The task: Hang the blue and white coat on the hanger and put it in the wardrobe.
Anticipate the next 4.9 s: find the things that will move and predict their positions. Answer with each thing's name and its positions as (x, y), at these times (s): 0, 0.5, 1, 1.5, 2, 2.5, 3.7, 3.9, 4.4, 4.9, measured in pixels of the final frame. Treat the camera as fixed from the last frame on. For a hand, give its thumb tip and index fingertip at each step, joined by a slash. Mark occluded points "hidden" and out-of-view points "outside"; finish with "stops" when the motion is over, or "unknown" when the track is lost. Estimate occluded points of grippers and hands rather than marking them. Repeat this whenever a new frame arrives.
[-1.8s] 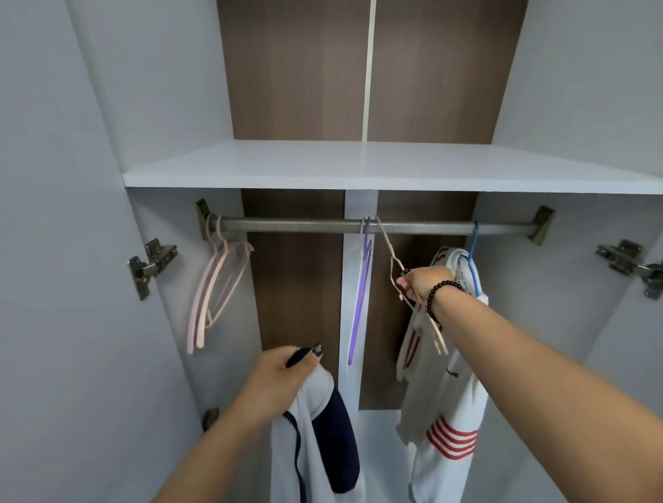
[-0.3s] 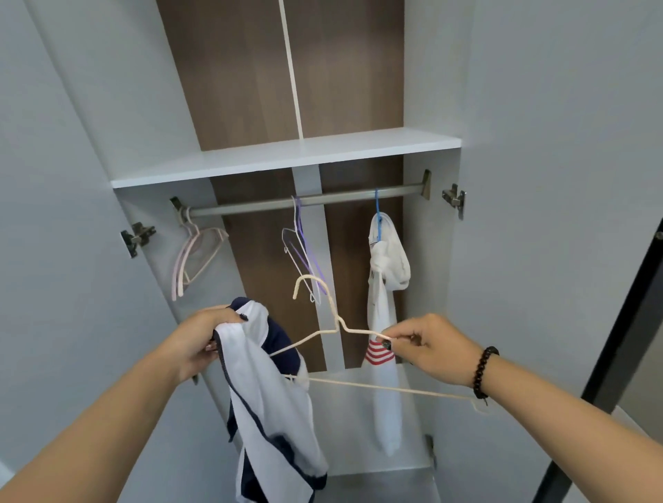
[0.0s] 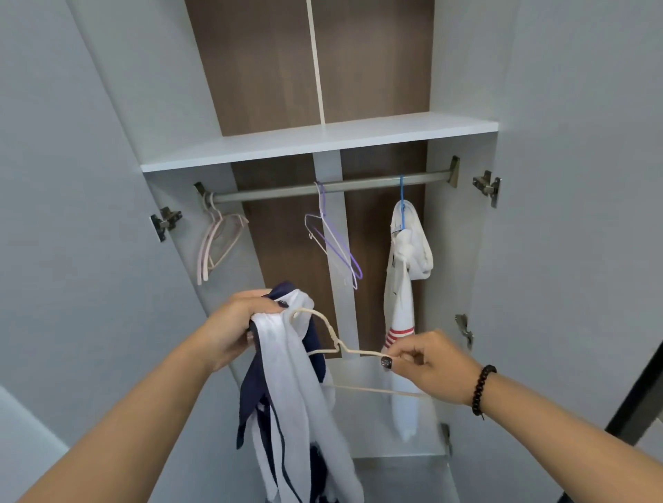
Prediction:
navy and white zip jacket: (292, 399) (244, 434) (245, 417) (227, 417) (236, 441) (237, 425) (231, 410) (210, 414) (190, 422) (264, 413)
peach wire hanger: (347, 365) (323, 378) (336, 355) (313, 348) (330, 351) (337, 352) (287, 288) (283, 287) (223, 312) (245, 320)
left hand: (285, 316)/(297, 316) (243, 338)/(234, 347) (218, 305)/(235, 318) (252, 326)/(230, 337) (212, 346)/(227, 346) (219, 334)/(228, 340) (239, 284)/(235, 282) (230, 278)/(226, 275) (177, 288)/(173, 296) (208, 301)/(206, 305)
right hand: (383, 358)/(387, 372) (348, 369)/(389, 386) (350, 329)/(349, 340) (333, 331)/(332, 349) (354, 335)/(354, 356) (359, 323)/(356, 343) (291, 380)/(278, 383) (286, 351)/(279, 330) (270, 375)/(275, 379) (376, 343)/(384, 350)

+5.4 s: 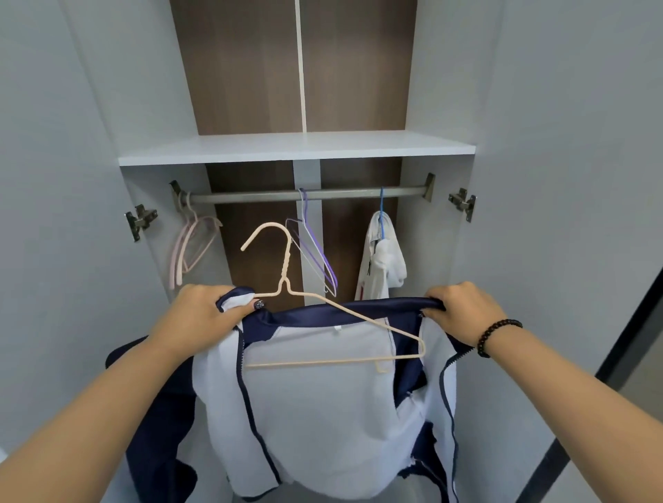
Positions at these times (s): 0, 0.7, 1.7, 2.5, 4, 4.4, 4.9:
navy and white zip jacket: (316, 394) (366, 403) (387, 329) (368, 305) (339, 272) (341, 274) (346, 272)
peach wire hanger: (290, 322) (356, 323) (403, 301) (398, 294) (349, 227) stops
left hand: (254, 302)/(238, 320) (335, 319)/(338, 321) (387, 275)/(394, 279) (341, 253)/(334, 249) (320, 266)/(320, 255) (316, 287)/(310, 276) (326, 271)/(326, 266)
right hand: (424, 305)/(427, 309) (392, 316)/(395, 326) (409, 303)/(420, 313) (399, 294)/(403, 307) (355, 221)/(358, 225) (371, 241)/(369, 223) (358, 253)/(363, 253)

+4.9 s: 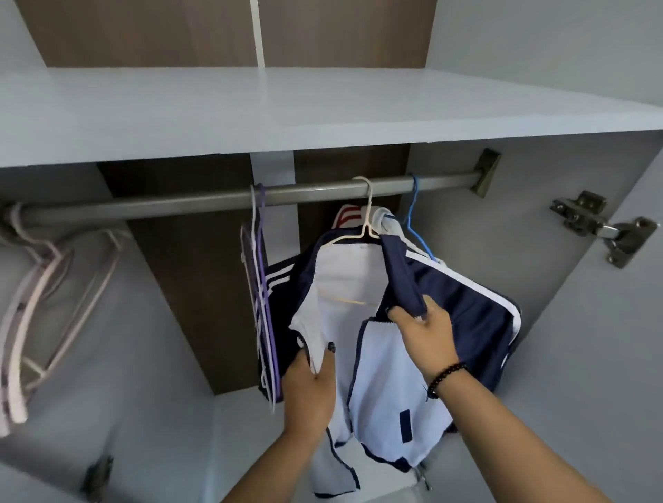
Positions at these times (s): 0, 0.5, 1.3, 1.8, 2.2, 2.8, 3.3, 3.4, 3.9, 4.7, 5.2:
navy and white zip jacket: (373, 353) (419, 399) (423, 385) (399, 384) (407, 429) outside outside outside outside outside outside
left hand: (331, 347)/(333, 342) (394, 346)/(377, 369) (385, 372)/(387, 383) outside/(367, 497) outside outside outside outside outside unknown
right hand: (389, 312)/(402, 315) (409, 333)/(405, 333) (375, 432)/(375, 437) (366, 447)/(388, 462) outside/(385, 495) outside outside outside outside unknown

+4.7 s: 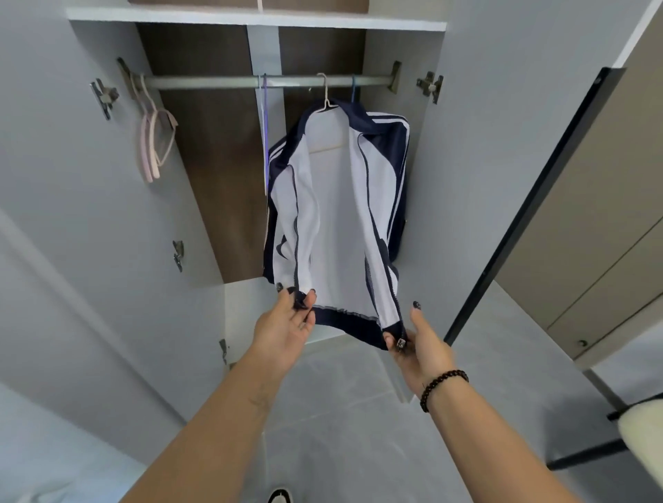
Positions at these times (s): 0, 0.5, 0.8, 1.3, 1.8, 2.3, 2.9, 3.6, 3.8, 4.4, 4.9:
navy and white zip jacket: (334, 218) (326, 216) (306, 197) (277, 178) (274, 171) (279, 172) (286, 181) (284, 187) (285, 189) (288, 188) (317, 179)
left hand: (292, 290)/(303, 293) (311, 313)/(306, 307) (294, 284)/(300, 280) (258, 245)/(265, 244) (264, 233)/(270, 231) (269, 232)/(279, 228) (274, 255)/(278, 260) (271, 269)/(269, 274) (265, 276)/(261, 277) (279, 258)/(274, 243) (298, 251)/(290, 252)
right hand: (399, 312)/(392, 323) (344, 355)/(343, 350) (304, 318)/(306, 316) (278, 281)/(281, 263) (275, 260)/(277, 244) (278, 255)/(283, 241) (279, 266)/(282, 263) (280, 267)/(285, 259) (292, 245)/(295, 238) (284, 244)/(284, 240) (313, 219)/(314, 212)

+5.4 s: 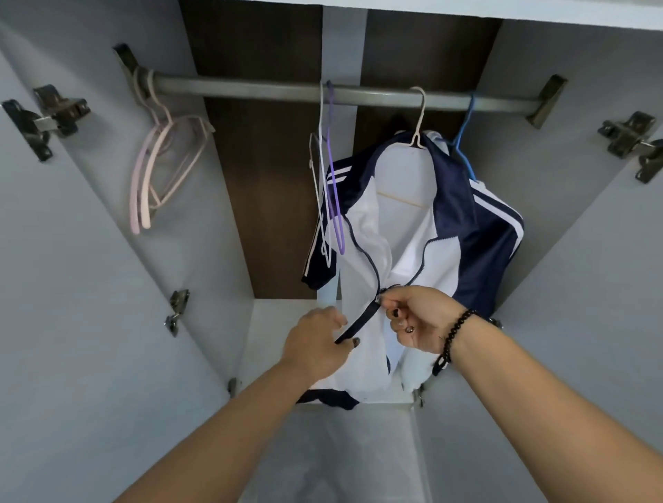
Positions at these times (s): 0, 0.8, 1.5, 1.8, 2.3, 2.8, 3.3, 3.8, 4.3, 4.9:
navy and white zip jacket: (404, 259) (406, 245) (400, 254) (390, 252) (401, 243) (402, 241) (380, 248) (392, 251) (436, 261) (444, 258)
peach wire hanger: (412, 158) (412, 158) (412, 158) (412, 158) (412, 158) (408, 145) (400, 150) (429, 159) (483, 149) (487, 147)
white red-striped hoodie with blue hanger: (417, 368) (417, 368) (417, 368) (417, 368) (417, 368) (417, 368) (417, 368) (417, 368) (494, 254) (476, 274)
left hand: (356, 336)/(346, 327) (382, 278)/(365, 287) (342, 297)/(324, 306) (334, 288)/(335, 299) (392, 211)/(401, 205) (429, 177)/(423, 186) (421, 181)/(411, 165) (434, 181)/(425, 179) (490, 185)/(478, 185) (493, 197)/(484, 188)
right hand: (381, 305)/(388, 306) (389, 268)/(391, 264) (382, 224)/(383, 222) (373, 229)/(366, 235) (444, 208)/(439, 208) (464, 221)/(464, 228) (396, 244)/(401, 253) (418, 229)/(418, 225) (482, 229)/(481, 222) (505, 250)/(502, 256)

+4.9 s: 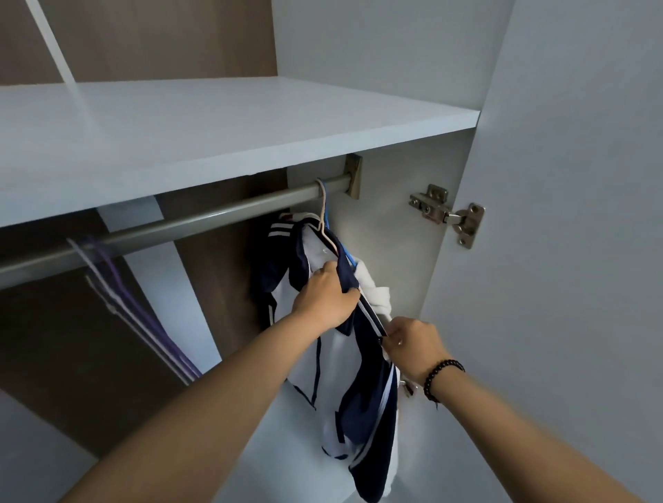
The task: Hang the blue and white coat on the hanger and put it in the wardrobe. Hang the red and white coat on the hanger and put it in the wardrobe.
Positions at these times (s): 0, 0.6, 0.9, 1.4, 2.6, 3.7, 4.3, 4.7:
navy and white zip jacket: (334, 347) (323, 357) (323, 357) (323, 357) hidden hidden hidden hidden
left hand: (353, 286)/(339, 276) (390, 472)/(365, 419) outside outside unknown
right hand: (390, 337)/(389, 343) (443, 452)/(437, 398) outside/(504, 462) outside unknown

